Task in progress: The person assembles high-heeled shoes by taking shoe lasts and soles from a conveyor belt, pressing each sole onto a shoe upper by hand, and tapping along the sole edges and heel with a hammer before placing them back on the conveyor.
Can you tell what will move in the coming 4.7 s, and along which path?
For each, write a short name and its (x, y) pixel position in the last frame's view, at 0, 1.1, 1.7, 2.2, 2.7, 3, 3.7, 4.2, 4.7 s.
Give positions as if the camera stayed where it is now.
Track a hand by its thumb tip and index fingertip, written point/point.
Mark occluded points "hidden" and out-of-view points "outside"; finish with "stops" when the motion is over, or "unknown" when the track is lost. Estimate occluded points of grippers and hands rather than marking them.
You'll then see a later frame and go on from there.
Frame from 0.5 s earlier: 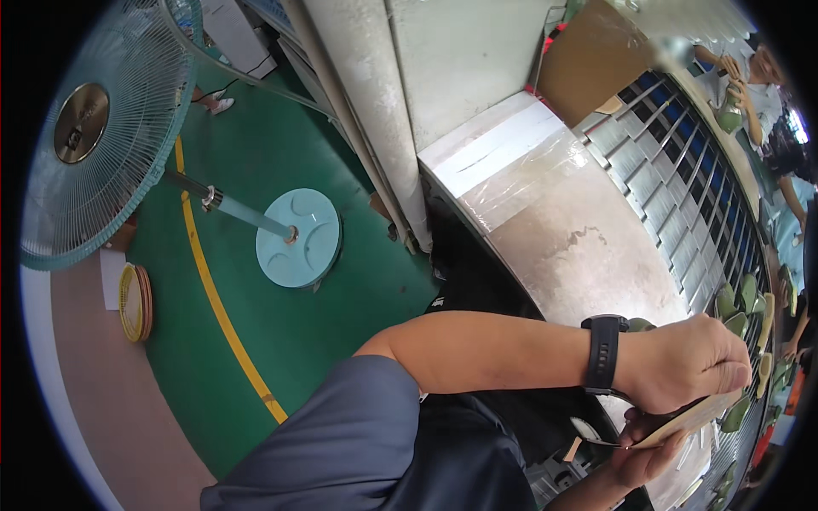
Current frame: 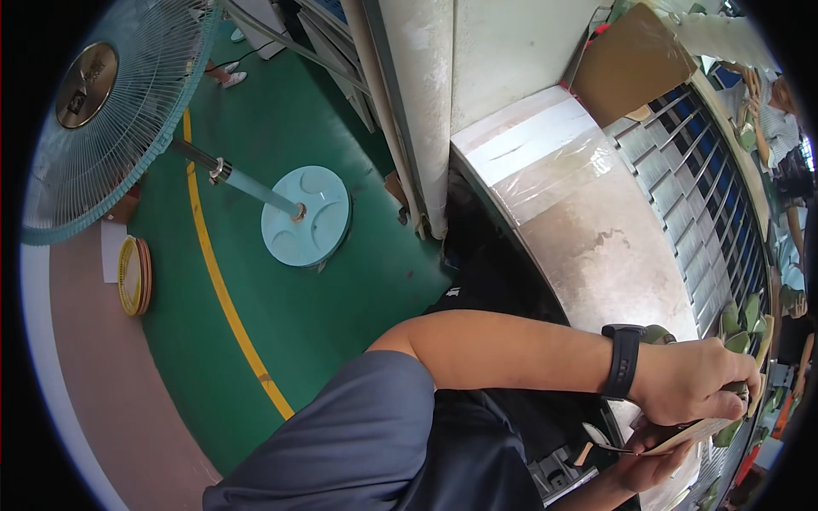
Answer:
high-heeled shoe with tan sole on green last: (667, 428) (663, 380) (656, 337) (652, 317) (721, 378) (652, 369) (656, 350) (652, 338) (649, 325)
left hand: (734, 415)/(744, 389) (709, 382)/(701, 342) (687, 280)/(685, 252) (676, 244)/(673, 220) (762, 373)/(766, 315) (640, 254)/(641, 288) (700, 279)/(671, 304) (689, 263)/(671, 304) (714, 229)/(685, 277)
right hand: (692, 443)/(682, 411) (610, 418)/(607, 413) (627, 379)/(619, 382) (629, 356)/(630, 377) (714, 374)/(732, 322) (679, 429)/(678, 398) (655, 376)/(687, 359) (654, 346)/(681, 326) (673, 293)/(695, 292)

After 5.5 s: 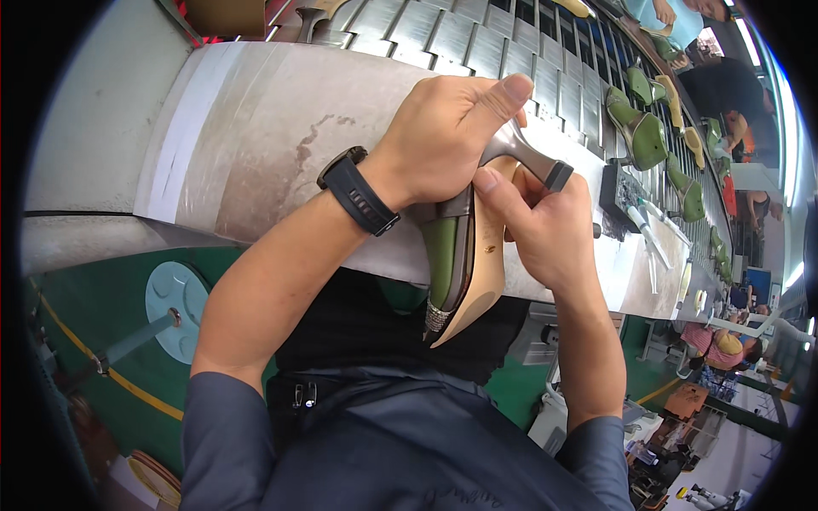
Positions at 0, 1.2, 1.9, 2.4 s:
high-heeled shoe with tan sole on green last: (465, 230) (457, 227) (396, 189) (392, 183)
left hand: (523, 79)/(511, 126) (524, 81)/(503, 118) (349, 265)/(315, 214) (359, 234)/(348, 210)
right hand: (472, 174)/(494, 202) (453, 224)/(493, 229) (439, 220)/(439, 152) (405, 224)/(432, 213)

